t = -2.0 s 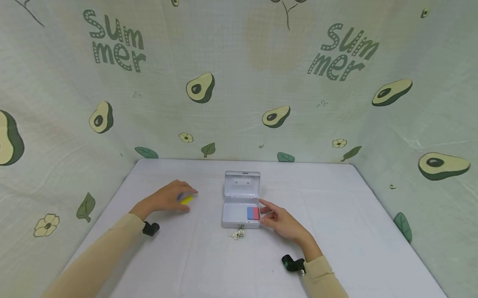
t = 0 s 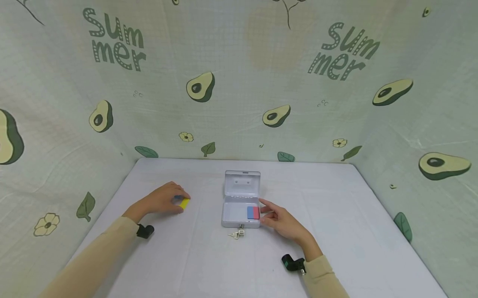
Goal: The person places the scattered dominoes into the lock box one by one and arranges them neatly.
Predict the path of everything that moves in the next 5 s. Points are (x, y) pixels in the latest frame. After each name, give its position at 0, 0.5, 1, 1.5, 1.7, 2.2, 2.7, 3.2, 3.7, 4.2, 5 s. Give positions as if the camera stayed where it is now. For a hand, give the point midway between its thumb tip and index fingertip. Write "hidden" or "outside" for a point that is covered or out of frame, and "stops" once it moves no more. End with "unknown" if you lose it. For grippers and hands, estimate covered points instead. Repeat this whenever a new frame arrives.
yellow domino: (184, 203) (184, 204) (188, 202) (196, 200) (199, 199) (210, 199) (221, 199) (227, 202) (231, 203) (239, 205) (242, 209)
left hand: (184, 207) (183, 207) (187, 206) (196, 203) (200, 203) (212, 202) (222, 203) (228, 205) (234, 208) (241, 210) (245, 213)

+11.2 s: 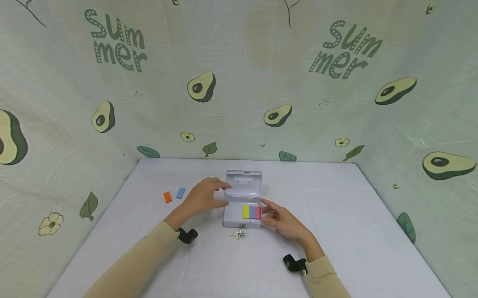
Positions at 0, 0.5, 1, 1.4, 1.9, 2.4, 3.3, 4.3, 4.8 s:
left hand: (230, 198) (220, 194) (211, 192) (203, 190) (193, 189) (184, 191) (179, 194) stops

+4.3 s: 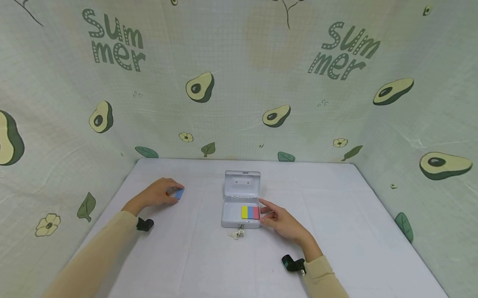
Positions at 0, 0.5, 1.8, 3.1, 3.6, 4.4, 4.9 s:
light blue domino: (179, 194) (179, 194) (183, 194) (197, 193) (202, 192) (212, 193) (217, 194)
left hand: (179, 197) (178, 197) (183, 195) (198, 195) (203, 195) (214, 196) (218, 198)

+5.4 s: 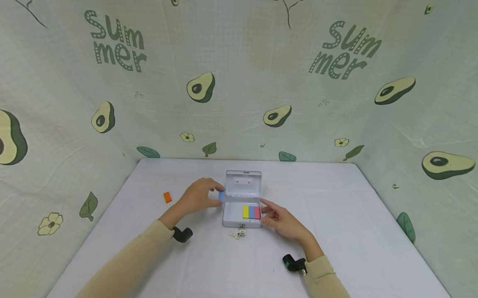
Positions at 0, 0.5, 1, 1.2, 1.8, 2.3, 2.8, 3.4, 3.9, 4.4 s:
light blue domino: (222, 196) (224, 199) (229, 201) (230, 203) (234, 205) (236, 207) (237, 207) (239, 208) stops
left hand: (223, 200) (226, 202) (231, 205) (233, 206) (236, 210) (238, 211) (239, 211) (241, 212) stops

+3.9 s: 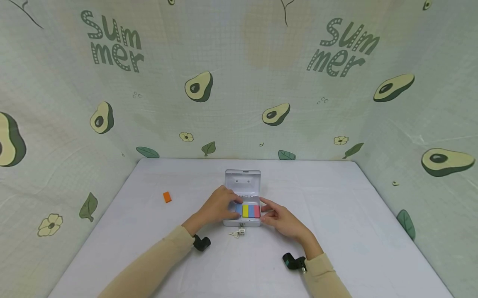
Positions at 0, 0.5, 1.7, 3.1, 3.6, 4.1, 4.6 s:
left hand: (242, 213) (242, 213) (243, 214) (243, 212) (238, 208) (228, 204) (220, 200)

